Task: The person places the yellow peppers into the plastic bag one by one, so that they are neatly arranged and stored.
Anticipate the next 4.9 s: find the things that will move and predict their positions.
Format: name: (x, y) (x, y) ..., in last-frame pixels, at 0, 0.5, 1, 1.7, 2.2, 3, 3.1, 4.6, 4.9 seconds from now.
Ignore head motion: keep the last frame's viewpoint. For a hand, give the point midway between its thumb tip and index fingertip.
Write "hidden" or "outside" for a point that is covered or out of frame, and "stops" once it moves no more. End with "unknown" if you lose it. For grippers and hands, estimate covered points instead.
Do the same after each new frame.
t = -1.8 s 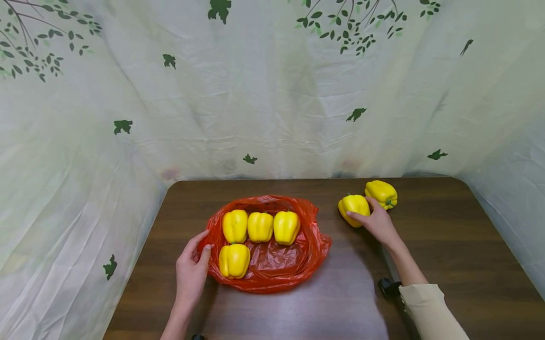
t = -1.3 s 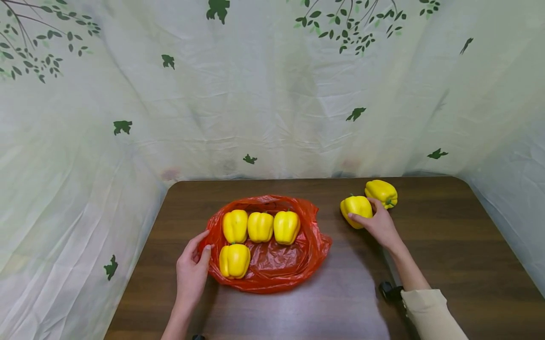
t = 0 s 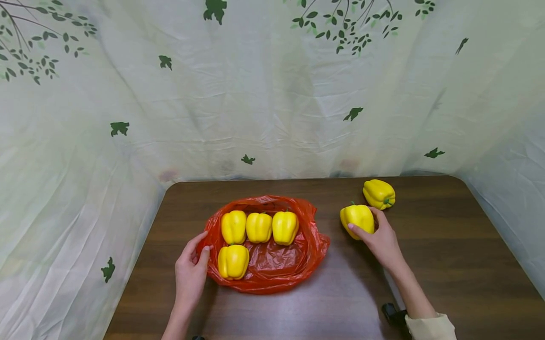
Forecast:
yellow bell pepper: (357, 221) (358, 221) (355, 223) (347, 224) (332, 230) (313, 234) (311, 235) (274, 248) (271, 249)
right hand: (352, 215) (352, 217) (349, 220) (341, 222) (328, 227) (310, 232) (308, 232) (271, 242) (267, 245)

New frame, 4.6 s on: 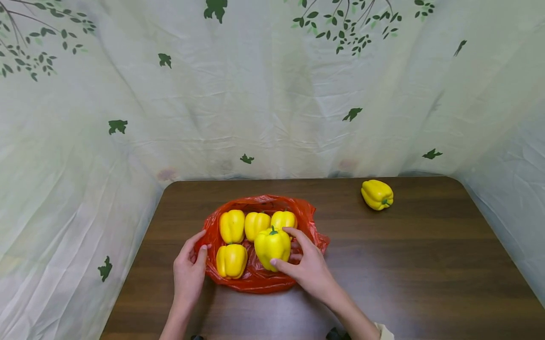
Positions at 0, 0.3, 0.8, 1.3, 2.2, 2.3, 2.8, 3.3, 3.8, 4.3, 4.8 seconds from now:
yellow bell pepper: (272, 247) (270, 249) (265, 253) (263, 256) stops
right hand: (270, 242) (265, 244) (260, 248) (257, 251) (254, 252) (255, 252) (257, 253) (257, 253) (260, 251) (268, 254) (282, 253)

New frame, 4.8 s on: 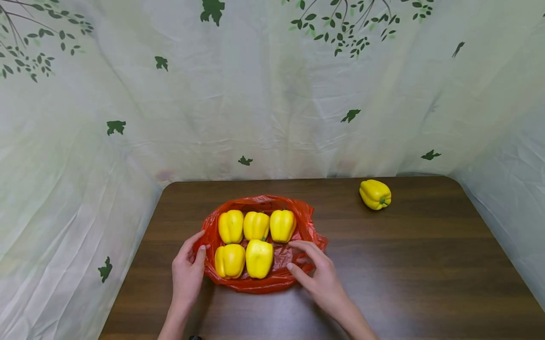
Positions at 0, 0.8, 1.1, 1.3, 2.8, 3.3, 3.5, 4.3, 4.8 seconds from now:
right hand: (280, 254) (305, 245) (314, 242) (320, 240) (347, 215) (350, 208) (352, 205) (360, 199) (367, 198)

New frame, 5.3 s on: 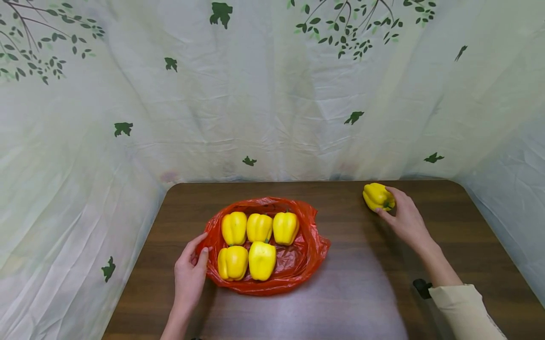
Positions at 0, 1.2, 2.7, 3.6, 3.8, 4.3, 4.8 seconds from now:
yellow bell pepper: (379, 196) (378, 197) (379, 198) (377, 202) (375, 203) (371, 205) (367, 209)
right hand: (374, 199) (374, 190) (374, 193) (371, 198) (369, 199) (365, 202) (362, 207)

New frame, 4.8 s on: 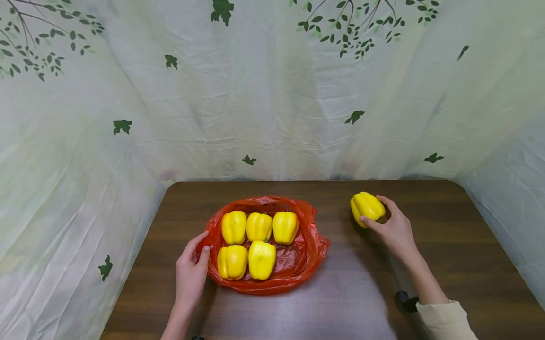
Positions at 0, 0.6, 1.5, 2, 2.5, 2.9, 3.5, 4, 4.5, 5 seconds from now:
yellow bell pepper: (367, 209) (363, 214) (359, 219) (352, 223) (345, 227) (336, 230) (330, 233) (324, 237) (320, 235) (314, 233)
right hand: (362, 207) (358, 213) (354, 219) (348, 223) (340, 227) (332, 231) (326, 235) (319, 237) (316, 234) (313, 232)

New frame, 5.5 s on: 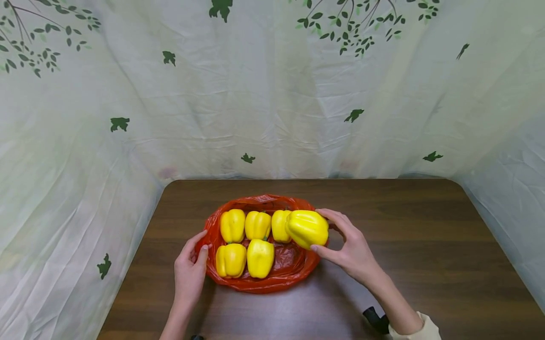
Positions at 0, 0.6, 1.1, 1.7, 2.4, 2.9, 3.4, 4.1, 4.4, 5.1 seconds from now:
yellow bell pepper: (307, 230) (298, 230) (292, 229) (291, 232) (290, 241) (291, 247) (291, 247) (289, 256) stops
right hand: (306, 230) (296, 229) (291, 228) (290, 231) (287, 238) (287, 242) (287, 245) (283, 249) stops

